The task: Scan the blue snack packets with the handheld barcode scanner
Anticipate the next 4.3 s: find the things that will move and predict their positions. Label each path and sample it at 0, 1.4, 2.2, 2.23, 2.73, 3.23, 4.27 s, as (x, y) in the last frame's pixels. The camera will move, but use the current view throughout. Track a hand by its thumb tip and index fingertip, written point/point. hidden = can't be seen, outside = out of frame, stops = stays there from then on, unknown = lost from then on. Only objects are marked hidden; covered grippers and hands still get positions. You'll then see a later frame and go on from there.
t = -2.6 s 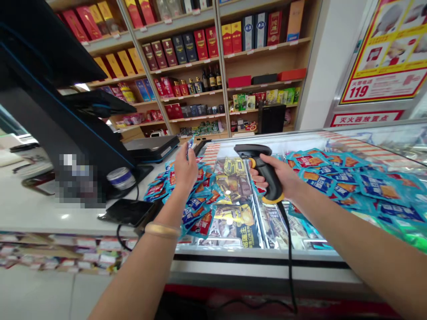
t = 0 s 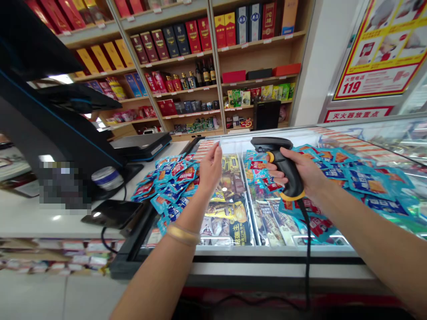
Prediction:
black and yellow barcode scanner: (284, 163) (334, 162) (295, 158) (294, 159) (290, 178) (278, 169) (307, 158)
blue snack packet: hidden (295, 183) (234, 163) (233, 165) (231, 161) (216, 148) hidden
left hand: (218, 147)/(223, 144) (307, 192)/(303, 171) (235, 160)/(236, 163) (234, 161)/(234, 163) (238, 159)/(233, 156) (218, 150)/(219, 143) (263, 177)/(255, 163)
right hand: (275, 150)/(271, 158) (328, 150)/(323, 156) (291, 149)/(285, 155) (289, 149)/(284, 155) (280, 166)/(280, 175) (270, 158)/(268, 165) (299, 147)/(293, 153)

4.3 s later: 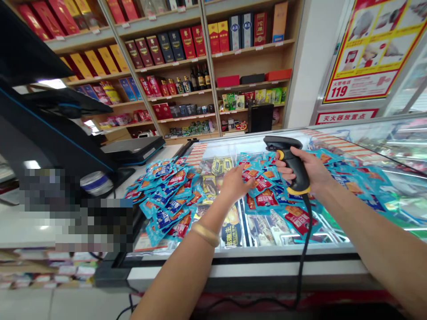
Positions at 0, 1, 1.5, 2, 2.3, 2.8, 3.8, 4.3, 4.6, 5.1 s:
black and yellow barcode scanner: (293, 160) (286, 171) (285, 168) (214, 173) (219, 174) (299, 159) (286, 178) (284, 179) (277, 169) (210, 177)
blue snack packet: (249, 174) (232, 162) (231, 160) (165, 169) hidden hidden hidden hidden hidden hidden
blue snack packet: (261, 183) (261, 183) (261, 183) (258, 183) (257, 183) (254, 182) (231, 162) (229, 162) (206, 153) (159, 170)
left hand: (253, 179)/(246, 165) (225, 161)/(229, 171) (224, 161)/(227, 172) (167, 168)/(168, 163) (170, 167)/(166, 158) (263, 184)/(253, 164) (219, 159)/(233, 160) (217, 158)/(231, 159) (202, 149)/(212, 150) (163, 166)/(165, 165)
right hand: (285, 150)/(280, 155) (277, 160)/(275, 165) (277, 159)/(273, 164) (210, 164)/(204, 170) (214, 165)/(209, 171) (293, 149)/(287, 154) (277, 168)/(274, 177) (276, 169)/(274, 177) (268, 158)/(266, 166) (204, 166)/(198, 173)

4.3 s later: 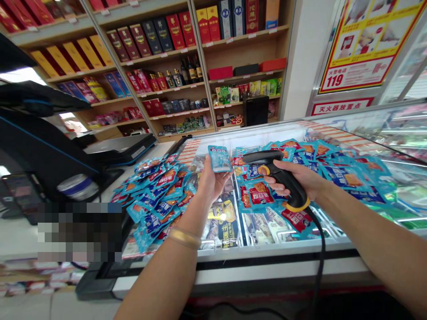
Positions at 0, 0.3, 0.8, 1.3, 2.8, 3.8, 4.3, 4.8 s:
black and yellow barcode scanner: (280, 174) (272, 164) (200, 175) (259, 152) (288, 162) (284, 165) (218, 171) (249, 161)
blue snack packet: (220, 158) (197, 150) (152, 170) hidden hidden hidden hidden hidden
blue snack packet: (259, 194) (259, 194) (259, 194) (259, 194) (215, 157) (221, 157) (150, 169) hidden
left hand: (209, 154)/(224, 155) (191, 146)/(203, 146) (152, 166)/(155, 165) (219, 159)/(210, 143) (213, 155)/(218, 157) (229, 159)/(228, 160) (156, 171)/(159, 159) (176, 162)/(170, 146)
right hand: (271, 164)/(269, 173) (262, 153)/(260, 161) (194, 164)/(187, 172) (253, 141)/(246, 148) (280, 150)/(274, 156) (274, 153)/(273, 160) (211, 159)/(206, 167) (242, 149)/(237, 156)

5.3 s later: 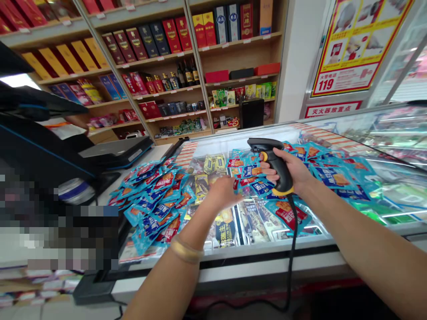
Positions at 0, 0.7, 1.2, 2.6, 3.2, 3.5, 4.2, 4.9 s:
black and yellow barcode scanner: (276, 162) (270, 170) (267, 176) (206, 176) (287, 157) (285, 158) (278, 168) (278, 167)
blue snack packet: (236, 185) (222, 168) (210, 164) (137, 175) hidden hidden hidden hidden
blue snack packet: hidden hidden hidden hidden (251, 172) (254, 172) (231, 160) (228, 158)
left hand: (240, 196)/(238, 187) (224, 170)/(224, 161) (211, 165)/(210, 153) (143, 170)/(141, 163) (257, 176)/(251, 157) (255, 180)/(255, 169) (238, 167)/(236, 163) (228, 162)/(230, 154)
right hand: (271, 152)/(265, 157) (262, 159)/(258, 165) (256, 166)/(257, 176) (199, 166)/(194, 173) (281, 146)/(276, 151) (279, 146)/(273, 152) (269, 157)/(266, 165) (269, 155)/(266, 162)

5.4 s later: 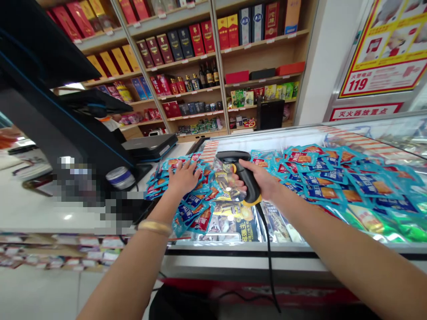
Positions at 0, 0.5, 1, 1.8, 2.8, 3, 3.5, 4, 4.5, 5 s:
black and yellow barcode scanner: (244, 172) (285, 157) (307, 159) (297, 170) (234, 174) (247, 168) (312, 160) (307, 164) (302, 171) (299, 173)
blue snack packet: (267, 181) (267, 181) (267, 181) (248, 164) (179, 166) hidden hidden hidden hidden hidden
blue snack packet: hidden (260, 163) (260, 163) (260, 163) hidden hidden (261, 162) (255, 163) (248, 165) (250, 165)
left hand: (199, 168)/(197, 162) (228, 161)/(224, 149) (275, 186)/(272, 173) (241, 159)/(249, 161) (185, 167)/(186, 163) (189, 161)/(188, 153) (261, 169)/(259, 154) unknown
right hand: (239, 161)/(235, 168) (279, 147)/(274, 153) (302, 147)/(297, 154) (288, 158)/(285, 166) (229, 163)/(224, 170) (242, 158)/(237, 165) (306, 149)/(300, 154) (299, 152)/(294, 157) (291, 160)/(288, 167) (288, 163)/(287, 171)

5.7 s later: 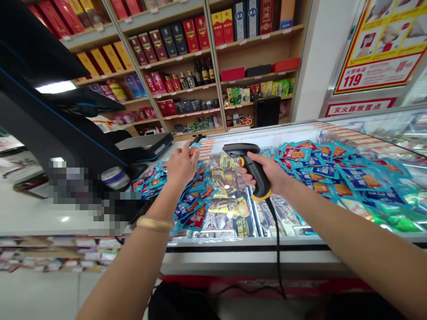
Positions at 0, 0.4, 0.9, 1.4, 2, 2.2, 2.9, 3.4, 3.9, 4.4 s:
black and yellow barcode scanner: (253, 166) (243, 172) (341, 164) (308, 158) (289, 161) (289, 162) (285, 167) (262, 164) (239, 168) (304, 154)
blue snack packet: hidden hidden (316, 211) (270, 186) (244, 172) (235, 158) (244, 161) (201, 150) hidden hidden
left hand: (198, 153)/(192, 146) (193, 163)/(187, 152) (329, 217)/(313, 180) (267, 200)/(278, 185) (247, 176)/(242, 164) (230, 157)/(236, 157) (237, 159)/(243, 160) (206, 150)/(207, 143) (190, 162)/(184, 152) (284, 188)/(271, 162)
right hand: (245, 156)/(242, 163) (238, 162)/(234, 169) (331, 150)/(326, 157) (302, 148)/(297, 153) (284, 150)/(279, 155) (282, 151)/(277, 158) (278, 156)/(276, 164) (253, 152)/(251, 160) (232, 158)/(228, 165) (299, 143)/(293, 149)

